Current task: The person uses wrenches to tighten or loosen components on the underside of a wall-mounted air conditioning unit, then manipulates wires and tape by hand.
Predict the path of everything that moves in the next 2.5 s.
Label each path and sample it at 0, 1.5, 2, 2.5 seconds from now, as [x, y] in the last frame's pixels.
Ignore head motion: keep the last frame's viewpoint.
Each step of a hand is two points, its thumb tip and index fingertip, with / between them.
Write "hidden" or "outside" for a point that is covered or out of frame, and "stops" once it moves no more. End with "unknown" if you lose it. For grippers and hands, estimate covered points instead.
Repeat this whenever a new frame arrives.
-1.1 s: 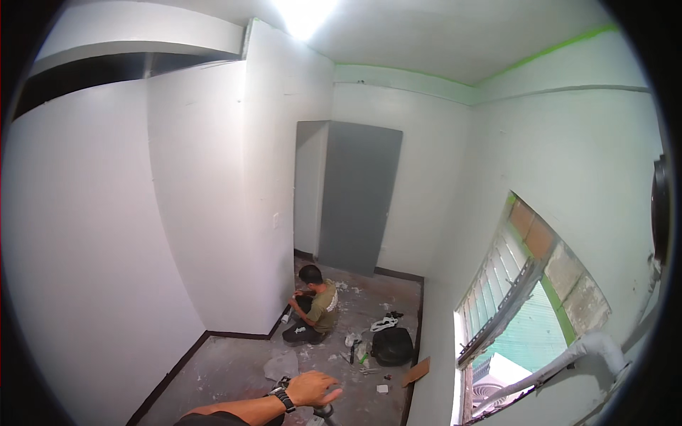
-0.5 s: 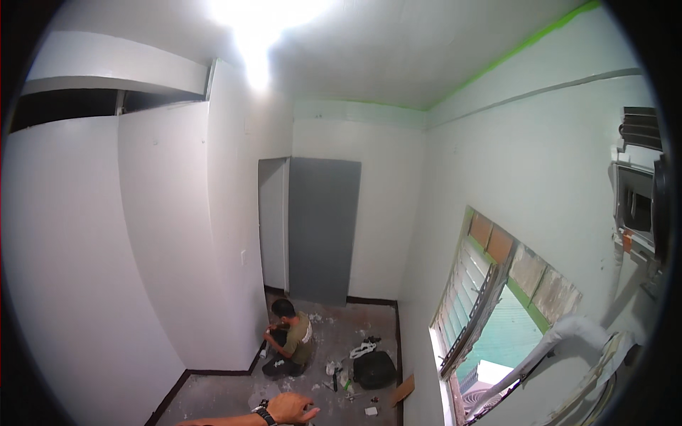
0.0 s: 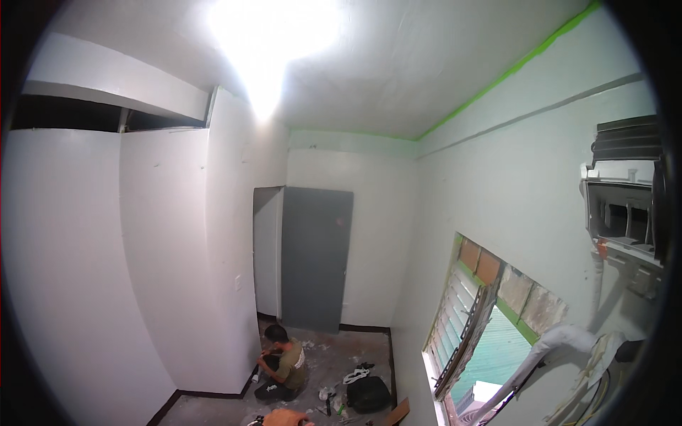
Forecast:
left hand: [313, 425]/[302, 422] [549, 419]/[563, 408] unknown

